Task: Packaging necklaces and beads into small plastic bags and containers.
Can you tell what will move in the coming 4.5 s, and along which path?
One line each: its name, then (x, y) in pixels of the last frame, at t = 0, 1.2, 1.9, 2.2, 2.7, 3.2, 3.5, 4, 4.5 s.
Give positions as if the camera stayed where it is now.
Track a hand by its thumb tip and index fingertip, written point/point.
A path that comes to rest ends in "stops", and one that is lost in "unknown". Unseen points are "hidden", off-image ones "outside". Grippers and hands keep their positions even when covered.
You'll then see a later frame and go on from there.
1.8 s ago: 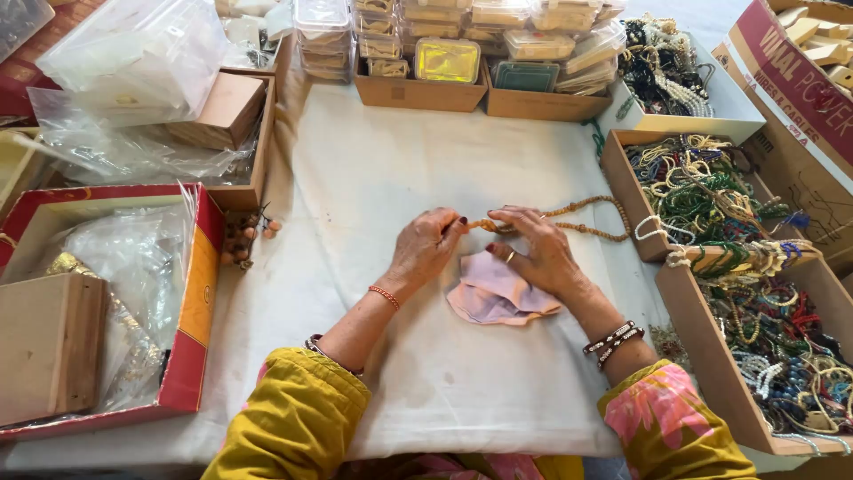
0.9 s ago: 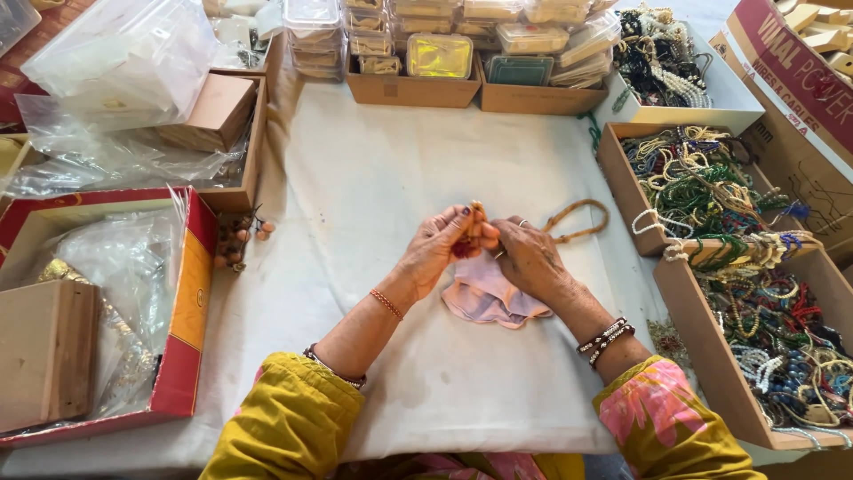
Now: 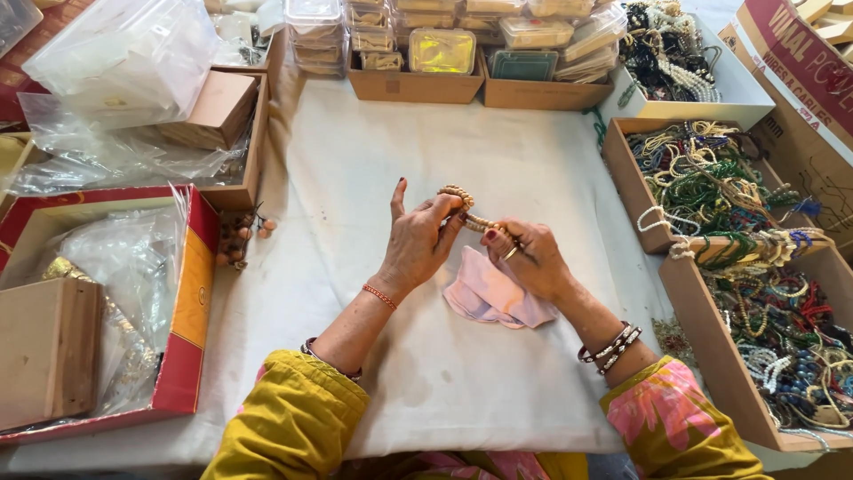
tan wooden bead necklace with red tassel: (469, 215) (496, 229) (439, 196) (446, 210) (482, 232) (484, 239) (482, 236) (474, 229) (429, 204)
left hand: (458, 214)/(459, 207) (483, 211)/(500, 237) (415, 174)/(429, 169) (439, 185)/(447, 177) (473, 226)/(474, 230) (485, 261)/(491, 246) (491, 257)/(492, 240) (476, 223)/(472, 204) (430, 197)/(422, 189)
right hand: (487, 236)/(488, 244) (507, 224)/(505, 211) (475, 248)/(478, 236) (472, 249)/(479, 234) (493, 230)/(497, 214) (498, 226)/(489, 219) (500, 219)/(494, 217) (498, 217)/(491, 214) (493, 261)/(481, 253)

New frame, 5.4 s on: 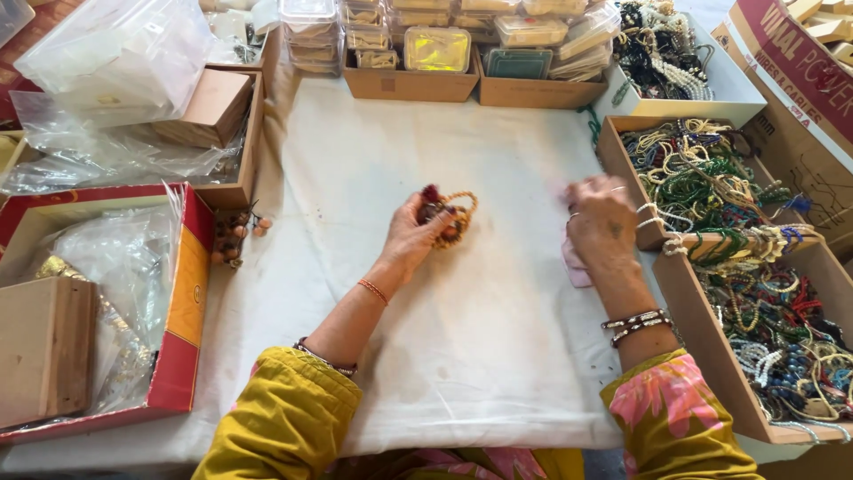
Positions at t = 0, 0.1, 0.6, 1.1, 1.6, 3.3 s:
tan wooden bead necklace with red tassel: (449, 219) (463, 229) (466, 244) (464, 252) (458, 249) (476, 238)
pink cloth: (576, 247) (574, 241) (594, 231) stops
left hand: (452, 209)/(446, 201) (468, 221)/(461, 207) (470, 233)/(461, 224) (462, 236)/(459, 223) (447, 276)/(457, 234) (463, 258)/(466, 232)
right hand: (570, 213)/(559, 208) (564, 198)/(582, 164) (481, 240)/(474, 217) (481, 240)/(476, 223) (468, 260)/(469, 228) unknown

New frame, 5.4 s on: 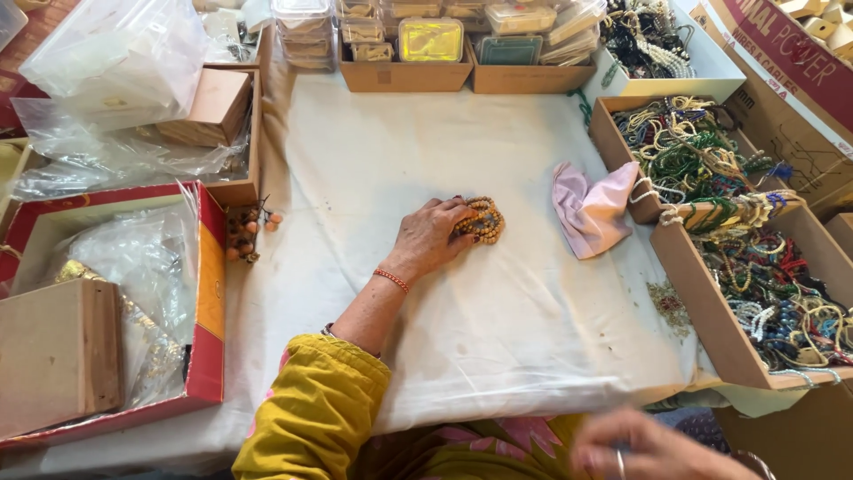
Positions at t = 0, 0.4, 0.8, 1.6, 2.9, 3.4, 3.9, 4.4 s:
left hand: (471, 239)/(471, 214) (472, 237)/(470, 211) (480, 235)/(474, 205) (449, 208)/(457, 188) (185, 185)/(168, 182) (128, 246)/(126, 225) (121, 248)/(124, 227) (36, 167)/(31, 162)
right hand: (594, 463)/(588, 470) (560, 226)/(570, 190) (474, 199)/(460, 182) (463, 209)/(461, 176) (468, 205)/(464, 175) stops

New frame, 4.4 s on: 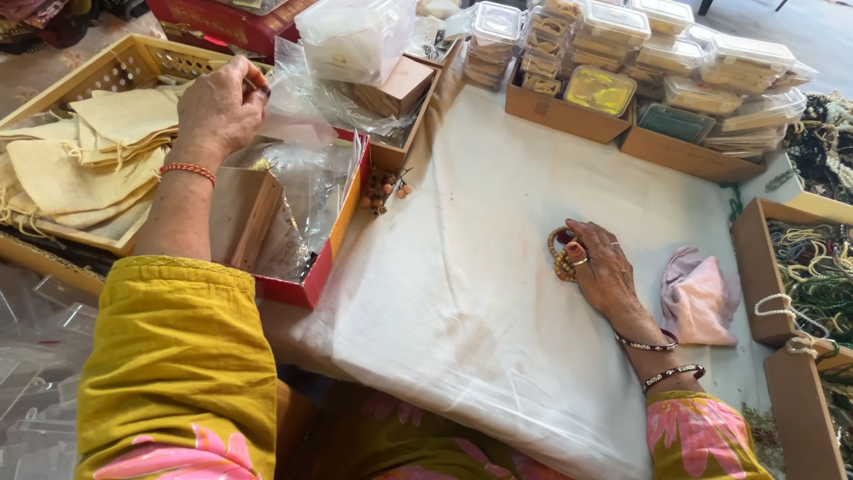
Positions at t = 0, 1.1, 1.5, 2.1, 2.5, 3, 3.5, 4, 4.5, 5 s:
tan wooden bead necklace with red tassel: (562, 253) (562, 253) (562, 253) (562, 253) (562, 253) (562, 253) (570, 243) (605, 235) (662, 221) (662, 221)
small clear plastic bag: (296, 117) (305, 96) (329, 105) (361, 116) (378, 122) (389, 81) (549, 148) (582, 222) (582, 214) (568, 224)
left hand: (263, 93)/(261, 89) (303, 78)/(305, 66) (383, 71)/(380, 69) (371, 98)/(368, 99) (374, 119)/(378, 124) (359, 51)/(357, 53) (531, 126)/(523, 122) (548, 186)/(545, 183) (542, 185)/(537, 187) (546, 191)/(543, 198)
right hand: (569, 244)/(570, 222) (583, 235)/(579, 216) (575, 237)/(574, 223) (575, 237)/(572, 223) (575, 239)/(571, 226) (574, 238)/(573, 223) (546, 262)/(556, 231) (616, 228)/(624, 213) (581, 241)/(576, 233) (586, 233)/(576, 233)

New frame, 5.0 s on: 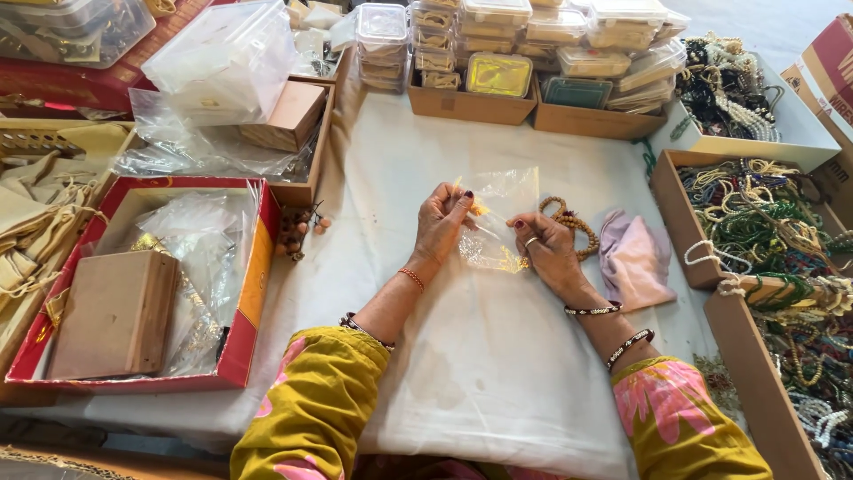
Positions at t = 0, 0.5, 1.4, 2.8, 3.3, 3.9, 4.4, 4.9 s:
tan wooden bead necklace with red tassel: (570, 229) (570, 229) (570, 229) (570, 229) (570, 229) (570, 229) (570, 229) (561, 211)
small clear plastic bag: (498, 220) (493, 214) (531, 191) (470, 192) (459, 202) (434, 123) (469, 214) (472, 212)
left hand: (469, 193)/(468, 200) (460, 195)/(448, 177) (487, 221)/(487, 201) (453, 190)/(457, 187) (434, 170)/(437, 180) (409, 165)/(409, 143) (474, 221)/(456, 230) (484, 235)/(487, 231)
right hand: (518, 225)/(509, 227) (523, 218)/(514, 225) (552, 203)/(542, 207) (518, 222)/(515, 218) (514, 228)/(513, 234) (548, 203)/(551, 198) (525, 223)/(526, 219) (543, 222)/(543, 206)

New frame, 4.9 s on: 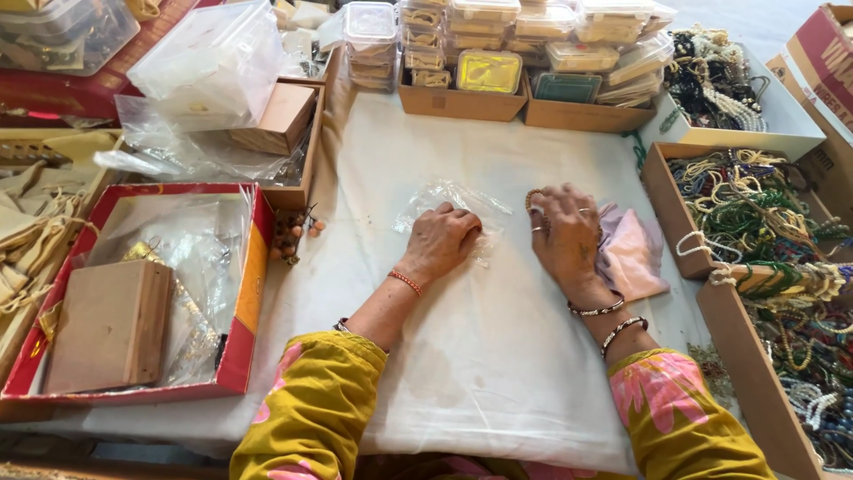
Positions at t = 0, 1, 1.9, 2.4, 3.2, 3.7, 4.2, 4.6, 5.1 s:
tan wooden bead necklace with red tassel: (546, 208) (529, 238) (491, 227) (464, 200) (488, 229) (444, 207) (495, 228) (482, 245) (495, 240)
small clear plastic bag: (454, 213) (521, 175) stops
left hand: (475, 233)/(477, 228) (525, 269)/(513, 229) (459, 179)/(468, 180) (414, 174)/(421, 158) (495, 229)/(493, 237) (417, 166)/(433, 155) (507, 243)/(508, 240) (495, 210)/(497, 228) (498, 246)/(491, 238)
right hand: (533, 217)/(533, 201) (536, 207)/(529, 204) (525, 216)/(525, 208) (512, 225)/(517, 218) (515, 217)/(520, 206) (513, 228)/(515, 221) (521, 224)/(518, 210) (501, 240)/(497, 228) (527, 224)/(535, 201)

